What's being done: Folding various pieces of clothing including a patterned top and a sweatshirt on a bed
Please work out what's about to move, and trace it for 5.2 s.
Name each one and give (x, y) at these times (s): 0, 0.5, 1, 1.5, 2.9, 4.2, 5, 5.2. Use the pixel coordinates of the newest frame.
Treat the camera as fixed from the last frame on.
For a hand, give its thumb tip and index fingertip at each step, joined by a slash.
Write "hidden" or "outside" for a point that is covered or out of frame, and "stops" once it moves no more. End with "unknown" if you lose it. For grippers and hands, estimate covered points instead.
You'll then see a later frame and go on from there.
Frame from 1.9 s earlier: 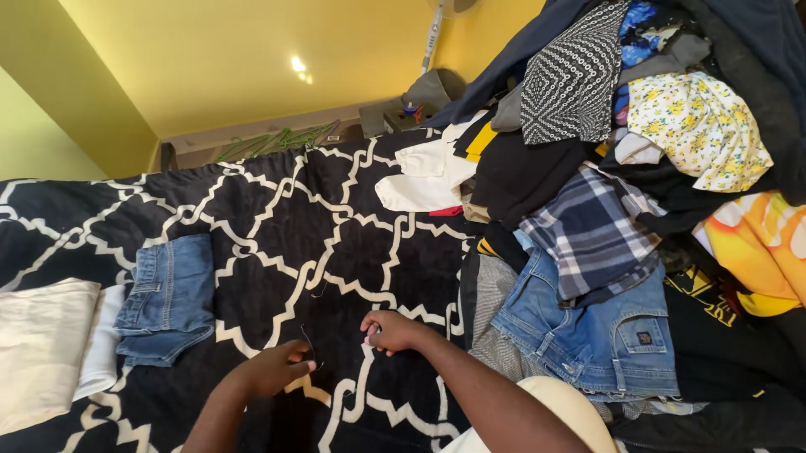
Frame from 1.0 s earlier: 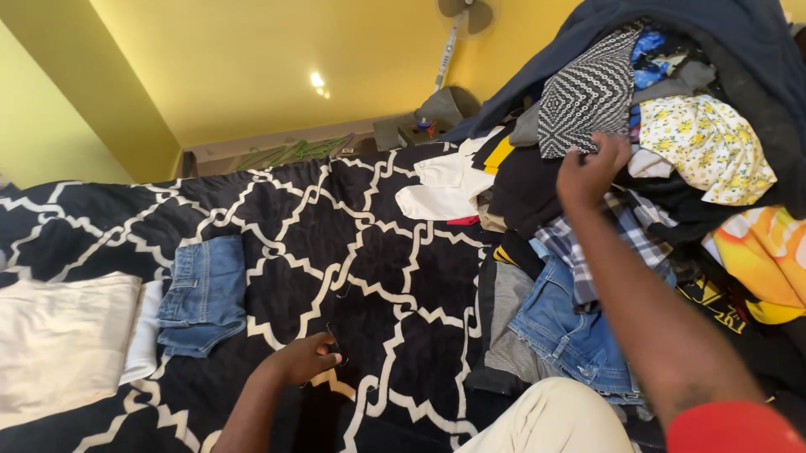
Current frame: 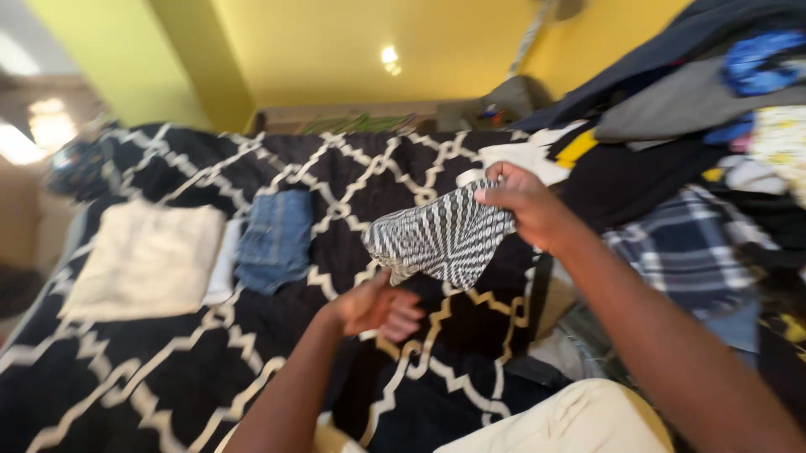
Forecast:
black and white patterned tank top: (443, 237) (391, 279) (392, 269) (405, 270) (424, 340) (426, 328) (408, 259) (409, 255)
left hand: (386, 266)/(416, 302) (302, 232)/(365, 227) (339, 236)/(354, 236) (349, 240)/(350, 235) (420, 316)/(416, 278) (418, 269)/(419, 272) (301, 210)/(294, 230) (294, 211)/(304, 204)
right hand: (475, 194)/(489, 181) (429, 278)/(440, 268) (446, 271)/(455, 238) (465, 256)/(471, 246) (418, 307)/(422, 295) (426, 288)/(425, 271) (519, 212)/(522, 204) (531, 203)/(533, 197)

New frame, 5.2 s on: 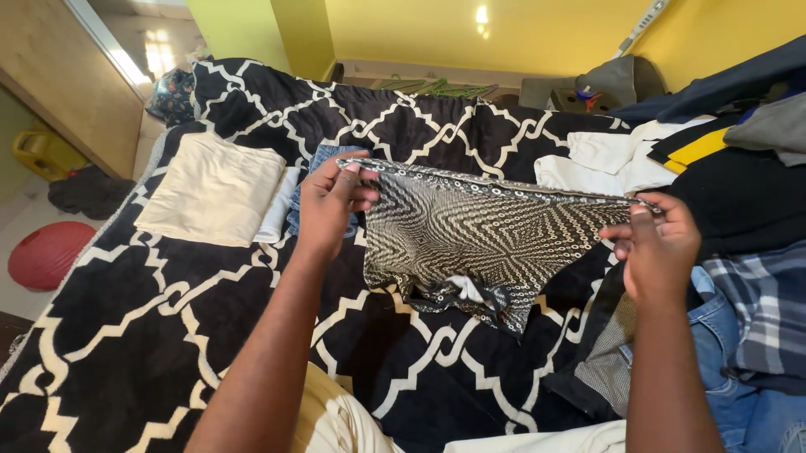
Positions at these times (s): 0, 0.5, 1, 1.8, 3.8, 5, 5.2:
black and white patterned tank top: (472, 239) (491, 222) (513, 276) (491, 341) (500, 318) (458, 272) (457, 279)
left hand: (357, 167)/(369, 161) (334, 171)/(343, 151) (316, 168)/(314, 140) (509, 314)/(520, 305) (274, 172)/(289, 154) (361, 326)/(372, 319) (372, 346)/(366, 340)
right hand: (635, 207)/(639, 200) (748, 203)/(756, 194) outside/(800, 193) (519, 273)/(506, 272) (805, 292)/outside (567, 348)/(559, 338) (550, 345)/(554, 350)

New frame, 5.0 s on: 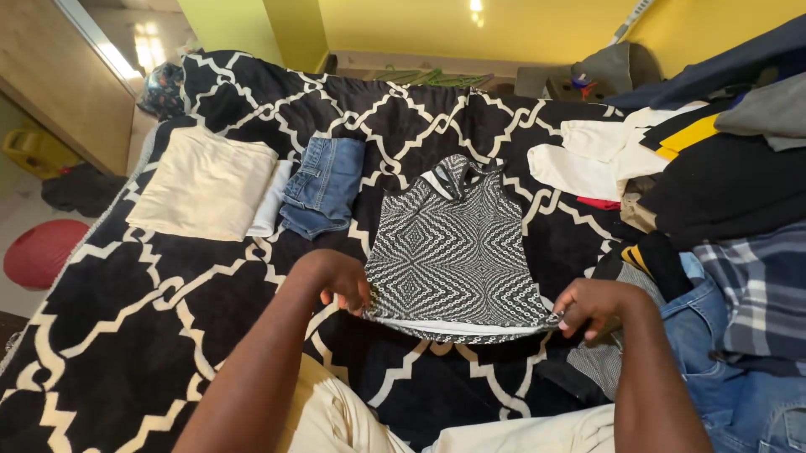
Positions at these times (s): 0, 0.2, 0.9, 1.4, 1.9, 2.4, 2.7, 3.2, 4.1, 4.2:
black and white patterned tank top: (453, 258) (452, 265) (452, 273) (452, 275) (451, 288) (452, 286) (452, 283) (452, 294) (445, 261) (447, 259)
left hand: (357, 313)/(368, 306) (369, 333)/(363, 327) (373, 293)/(373, 289) (373, 315)/(379, 308) (380, 283)/(365, 288) (392, 238)/(388, 223) (390, 221)/(388, 210) (381, 212)/(383, 202) (354, 174)/(350, 174) (355, 174)/(353, 176)
right hand: (561, 331)/(554, 322) (544, 328)/(549, 333) (530, 306)/(535, 291) (527, 334)/(529, 325) (524, 287)/(531, 283) (519, 240)/(522, 227) (522, 233)/(524, 214) (544, 239)/(540, 214) (582, 198)/(587, 192) (578, 200)/(583, 196)

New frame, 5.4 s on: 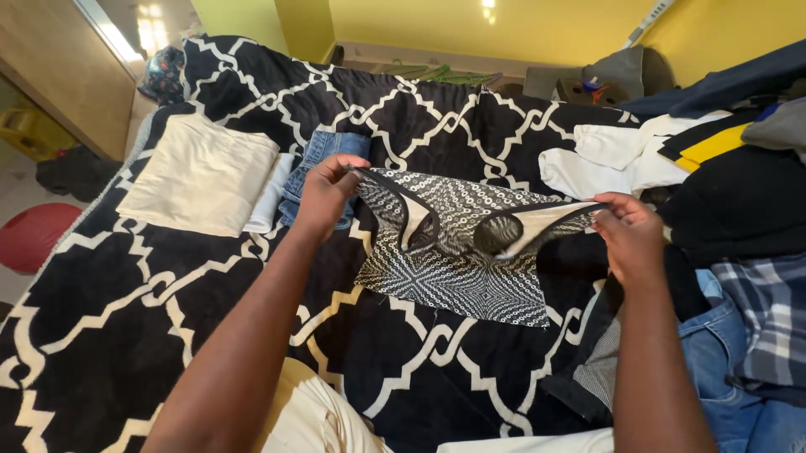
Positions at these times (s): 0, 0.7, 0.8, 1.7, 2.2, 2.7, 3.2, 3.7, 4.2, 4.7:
black and white patterned tank top: (460, 245) (459, 254) (459, 256) (479, 256) (468, 286) (442, 295) (438, 294) (438, 300) stops
left hand: (359, 175)/(366, 166) (387, 197)/(357, 192) (389, 209)/(373, 195) (347, 188)/(342, 193) (365, 156)/(371, 153) (370, 225)/(364, 216) (355, 319)/(359, 308) (341, 356)/(336, 352) (336, 353)/(328, 356) (341, 346)/(327, 349)
right hand: (594, 214)/(597, 198) (596, 238)/(605, 224) (592, 239)/(581, 213) (694, 230)/(684, 210) (627, 202)/(625, 184) (551, 238)/(551, 228) (505, 329)/(512, 314) (523, 380)/(525, 372) (539, 377)/(532, 365) (540, 371)/(540, 361)

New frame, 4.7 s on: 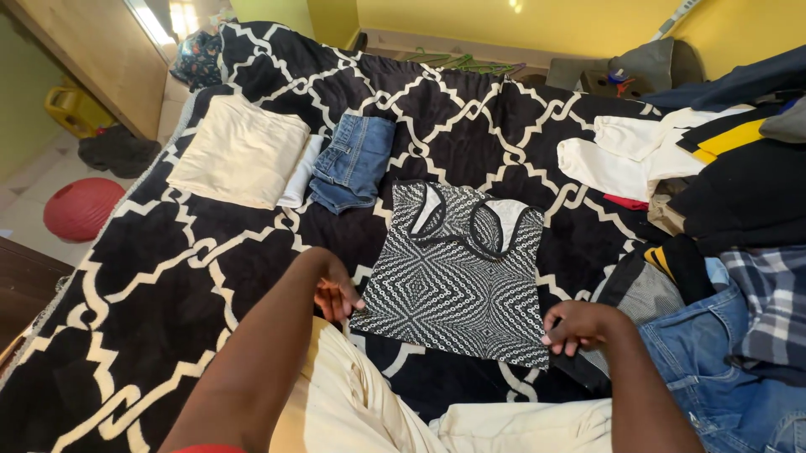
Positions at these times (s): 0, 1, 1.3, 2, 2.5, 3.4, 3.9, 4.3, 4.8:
left hand: (363, 308)/(349, 312) (432, 242)/(421, 222) (426, 238)/(417, 237) (445, 213)/(432, 222) (433, 241)/(429, 247) (399, 223)/(388, 219) (406, 218)/(399, 205) (408, 211)/(404, 193) (401, 202)/(403, 181)
right hand: (547, 342)/(547, 334) (490, 255)/(493, 243) (487, 248)/(495, 251) (509, 226)/(509, 230) (509, 242)/(509, 245) (532, 246)/(544, 239) (532, 233)/(539, 220) (535, 223)/(543, 209) (531, 223)/(541, 209)

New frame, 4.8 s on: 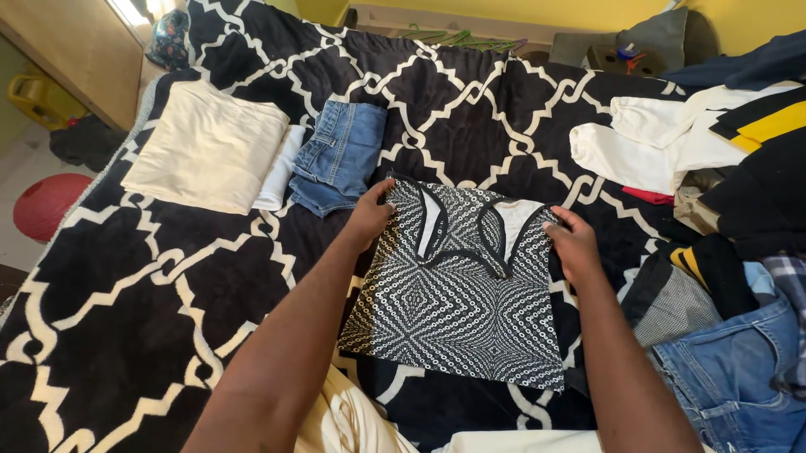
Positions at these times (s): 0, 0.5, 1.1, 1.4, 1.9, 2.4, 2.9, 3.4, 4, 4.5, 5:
black and white patterned tank top: (461, 286) (457, 287) (454, 287) (466, 284) (491, 286) (517, 295) (528, 294) (520, 291) (520, 287) (515, 291) (510, 289)
left hand: (393, 204)/(394, 179) (389, 186)/(394, 191) (387, 183)/(387, 181) (392, 183)/(399, 188) (483, 170)/(490, 175) (578, 218)/(566, 216) (525, 306)/(526, 272) (503, 334)/(501, 300) (491, 343)/(516, 314) (488, 279)/(467, 267) (483, 272)/(464, 259)
right hand: (542, 225)/(552, 208) (347, 360)/(353, 346) (361, 368)/(358, 356) (404, 387)/(401, 361) (492, 382)/(486, 384) (556, 395)/(548, 397) (554, 321)/(549, 309) (546, 259)/(559, 240) (534, 204)/(545, 198) (549, 251)/(557, 264) (540, 277)/(540, 273)

